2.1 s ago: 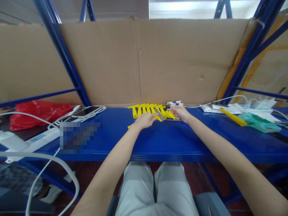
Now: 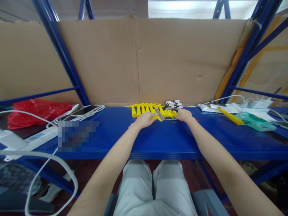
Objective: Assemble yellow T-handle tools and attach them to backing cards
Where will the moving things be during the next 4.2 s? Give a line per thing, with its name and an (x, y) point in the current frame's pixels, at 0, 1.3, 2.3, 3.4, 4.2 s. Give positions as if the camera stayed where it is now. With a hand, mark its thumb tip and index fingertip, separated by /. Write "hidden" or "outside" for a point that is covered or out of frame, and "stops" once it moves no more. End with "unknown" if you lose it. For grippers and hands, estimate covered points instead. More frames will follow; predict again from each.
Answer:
yellow clamp plate: hidden (169, 114) (166, 108) (163, 112) (164, 114)
left hand: (155, 118)/(158, 114) (156, 120)/(158, 116) (156, 119)/(158, 115) (156, 118)/(158, 114) (157, 122)/(160, 119)
right hand: (175, 117)/(177, 114) (168, 111)/(166, 111) (166, 108)/(165, 107) (163, 111)/(165, 111) (163, 113)/(165, 113)

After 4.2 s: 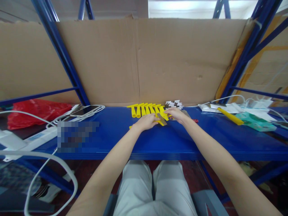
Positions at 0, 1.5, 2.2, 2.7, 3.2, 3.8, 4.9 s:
left hand: (157, 122)/(160, 119) (157, 119)/(159, 118) (157, 118)/(158, 117) (157, 118)/(159, 116) (156, 118)/(158, 115) (156, 117)/(159, 111) (157, 118)/(160, 113)
right hand: (163, 113)/(165, 113) (160, 113)/(160, 112) (158, 114)/(155, 113) (158, 113)/(156, 113) (159, 112)/(156, 115) (160, 116)/(161, 115) (181, 115)/(178, 117)

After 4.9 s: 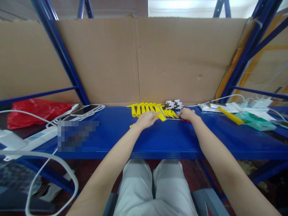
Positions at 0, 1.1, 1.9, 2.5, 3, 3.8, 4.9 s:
yellow T-handle scraper with blade: (155, 117) (155, 117) (153, 116) (152, 114) (152, 113) (143, 117) (144, 119)
yellow clamp plate: (161, 115) (161, 115) (159, 113) (157, 110) (157, 108) (151, 106) (152, 108)
left hand: (157, 118)/(160, 112) (157, 118)/(159, 112) (155, 116)/(157, 111) (154, 114)/(156, 109) (154, 115)/(160, 111) (148, 111)/(147, 104) (150, 112)/(149, 104)
right hand: (181, 115)/(178, 116) (173, 110)/(171, 112) (160, 115)/(160, 116) (158, 112)/(159, 111) (160, 112)/(162, 112) (179, 111)/(176, 111) (183, 116)/(182, 117)

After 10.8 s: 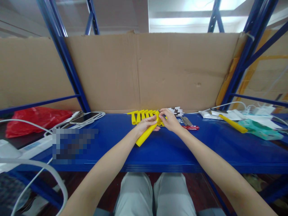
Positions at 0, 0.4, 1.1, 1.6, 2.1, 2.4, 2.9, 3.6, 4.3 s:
yellow T-handle scraper with blade: (148, 131) (148, 129) (146, 128) (147, 128) (149, 130) (150, 130) (149, 131) (146, 125) (143, 125)
yellow clamp plate: (158, 116) (157, 114) (155, 112) (155, 113) (157, 115) (157, 115) (158, 117) (152, 111) (148, 110)
left hand: (157, 122)/(158, 115) (156, 121)/(158, 113) (154, 119)/(154, 115) (155, 120)/(156, 114) (157, 121)/(158, 115) (159, 121)/(159, 115) (158, 122)/(159, 117) (152, 115)/(151, 108) (148, 114)/(147, 107)
right hand: (160, 115)/(160, 117) (160, 114)/(160, 116) (159, 113)/(159, 115) (159, 113)/(159, 115) (159, 115)/(161, 117) (159, 115)/(161, 116) (157, 116)/(162, 112) (166, 124)/(166, 120) (183, 131)/(185, 130)

